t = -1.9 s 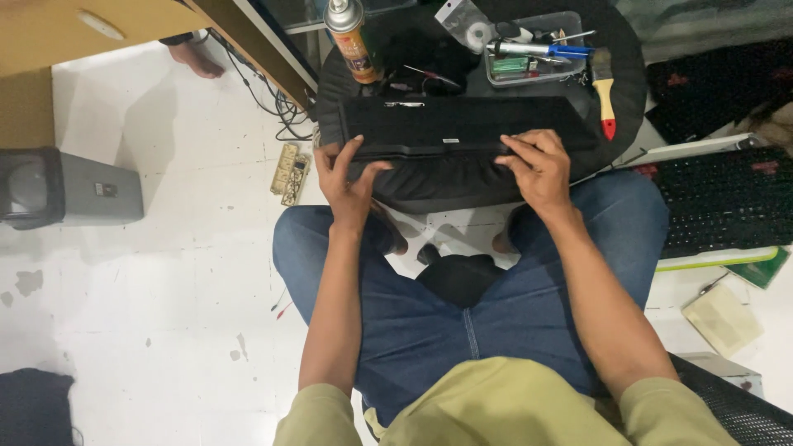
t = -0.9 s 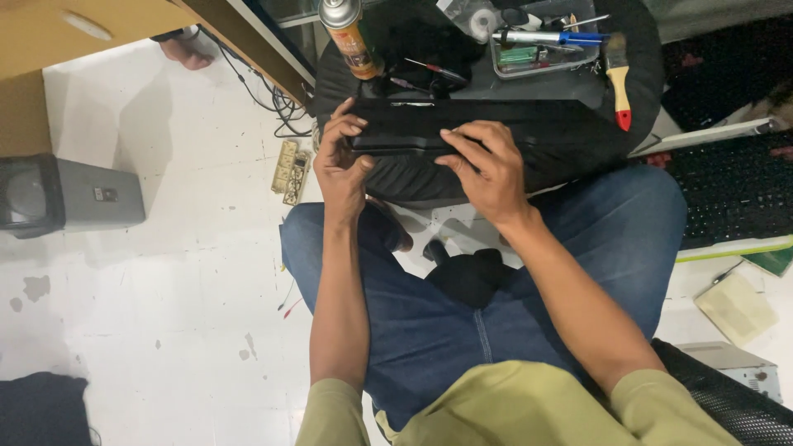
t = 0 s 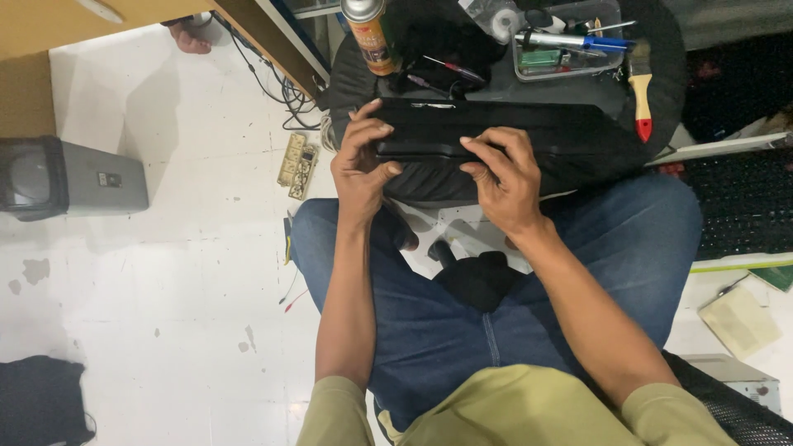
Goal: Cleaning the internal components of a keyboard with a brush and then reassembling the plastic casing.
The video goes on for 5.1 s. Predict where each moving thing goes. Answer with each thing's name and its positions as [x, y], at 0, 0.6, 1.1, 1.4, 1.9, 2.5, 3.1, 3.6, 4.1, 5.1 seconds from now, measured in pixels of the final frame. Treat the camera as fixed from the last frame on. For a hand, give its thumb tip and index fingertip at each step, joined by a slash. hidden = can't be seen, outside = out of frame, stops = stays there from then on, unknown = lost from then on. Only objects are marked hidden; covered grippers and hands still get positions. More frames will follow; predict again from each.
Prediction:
black keyboard with white labels on its underside: [498, 131] [499, 130] [501, 129] [502, 128] [493, 125] [468, 140] [447, 151] [469, 147] [459, 142] [505, 139]
left hand: [405, 166]/[387, 132] [399, 160]/[387, 136] [401, 160]/[390, 138] [400, 158]/[388, 138] [384, 157]/[374, 137] [359, 153]/[326, 108] [349, 148]/[338, 125] [364, 194]/[356, 162] [363, 178]/[353, 166] [390, 182]/[373, 172]
right hand: [464, 157]/[463, 138] [452, 160]/[458, 135] [453, 151]/[456, 135] [442, 156]/[448, 135] [476, 158]/[489, 125] [598, 150]/[595, 148] [573, 164]/[573, 158] [602, 148]/[602, 136] [584, 142]/[590, 130] [623, 139]/[627, 124]

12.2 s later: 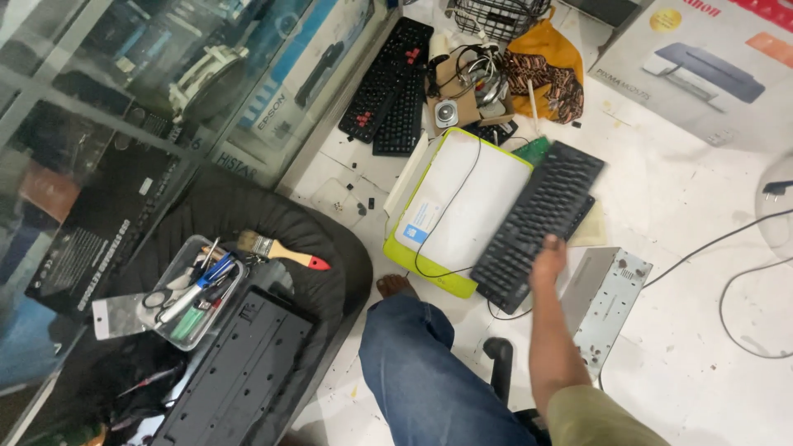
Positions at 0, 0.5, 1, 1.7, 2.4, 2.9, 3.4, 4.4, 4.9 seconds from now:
black keyboard with white labels on its underside: [233, 378] [233, 378] [233, 378] [186, 437] outside stops
plain black wired keyboard: [538, 225] [540, 249] [526, 247] stops
black padded oval stool: [204, 328] [204, 328] [204, 328] [204, 328] [198, 336] [214, 351] [246, 394] [320, 343] [254, 353]
right hand: [549, 233]/[555, 235] [549, 263]/[552, 261] [525, 218]/[524, 218] [296, 274]/[297, 259] [282, 177]/[308, 179] [295, 199]/[313, 208] [328, 237]/[342, 242] [361, 192]/[379, 205] [332, 207]/[337, 226]

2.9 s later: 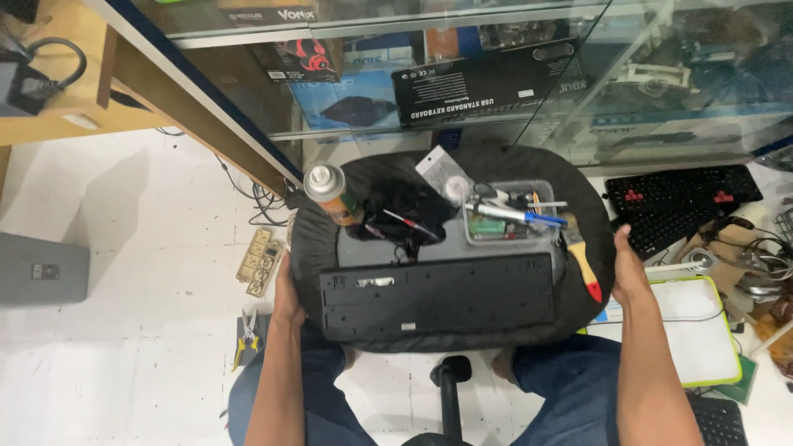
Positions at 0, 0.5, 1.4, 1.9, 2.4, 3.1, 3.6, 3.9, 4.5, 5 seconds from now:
black keyboard with white labels on its underside: [436, 297] [436, 297] [436, 297] [436, 297] [436, 297] [436, 297] [421, 341] [418, 375] [418, 371] outside
black padded oval stool: [452, 245] [451, 295] [457, 308] [453, 274] [457, 239] [457, 213] stops
left hand: [287, 251]/[313, 245] [283, 294]/[303, 284] unknown
right hand: [626, 226]/[602, 237] [623, 274]/[605, 282] [643, 265]/[628, 282] [613, 251]/[584, 261] [609, 212]/[589, 217] [671, 218]/[662, 210] [541, 242]/[553, 233] [547, 249]/[561, 236] [551, 241]/[564, 232] [511, 251]/[518, 247]

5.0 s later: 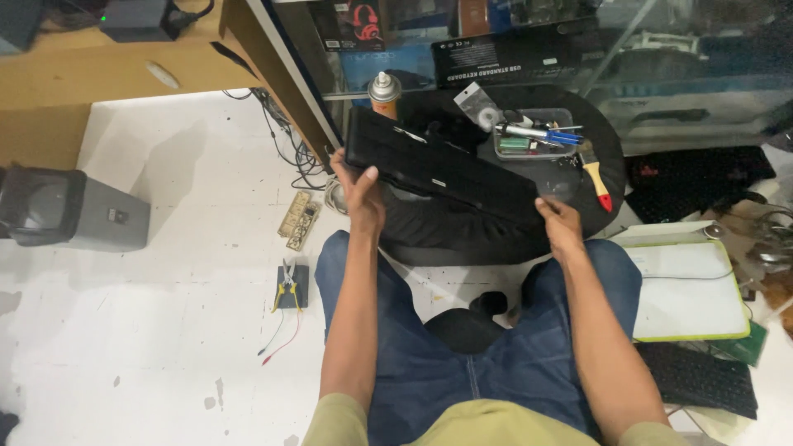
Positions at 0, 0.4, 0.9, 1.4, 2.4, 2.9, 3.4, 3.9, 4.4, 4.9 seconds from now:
black keyboard with white labels on its underside: [444, 171] [425, 180] [426, 185] [439, 183] [488, 175] [505, 186] [506, 189] [527, 181] [525, 185] [531, 180]
left hand: [382, 167]/[349, 146] [351, 164]/[309, 152] [346, 170]/[317, 173] [369, 172]/[330, 165] [411, 190]/[426, 146] [452, 217]/[453, 171] [468, 227]/[465, 192] [483, 226]/[475, 195] [490, 233]/[480, 206] [493, 239]/[483, 211]
right hand: [533, 196]/[539, 195] [521, 219]/[529, 200] [513, 218]/[517, 209] [475, 220]/[479, 207] [474, 210]/[484, 191] [480, 220]/[491, 202] [487, 226]/[492, 211] [485, 227]/[494, 202] [501, 232]/[494, 210] [503, 240]/[493, 215]

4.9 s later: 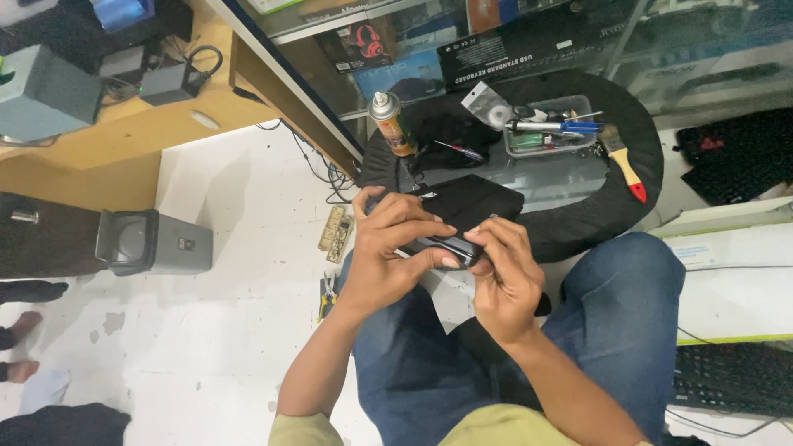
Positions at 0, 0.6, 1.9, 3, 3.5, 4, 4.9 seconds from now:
black keyboard with white labels on its underside: [449, 217] [449, 189] [473, 207] [476, 161] [482, 150] [486, 143] [454, 163]
left hand: [464, 260]/[452, 233] [380, 169]/[394, 140] [407, 215]/[429, 199] [417, 154]/[430, 125] [434, 115]/[442, 102] [423, 105]/[431, 96] [409, 131]/[408, 122]
right hand: [475, 261]/[469, 234] [512, 192]/[501, 171] [545, 230]/[534, 209] [558, 153]/[547, 129] [570, 103]/[561, 81] [543, 149]/[551, 124] [503, 191]/[500, 178]

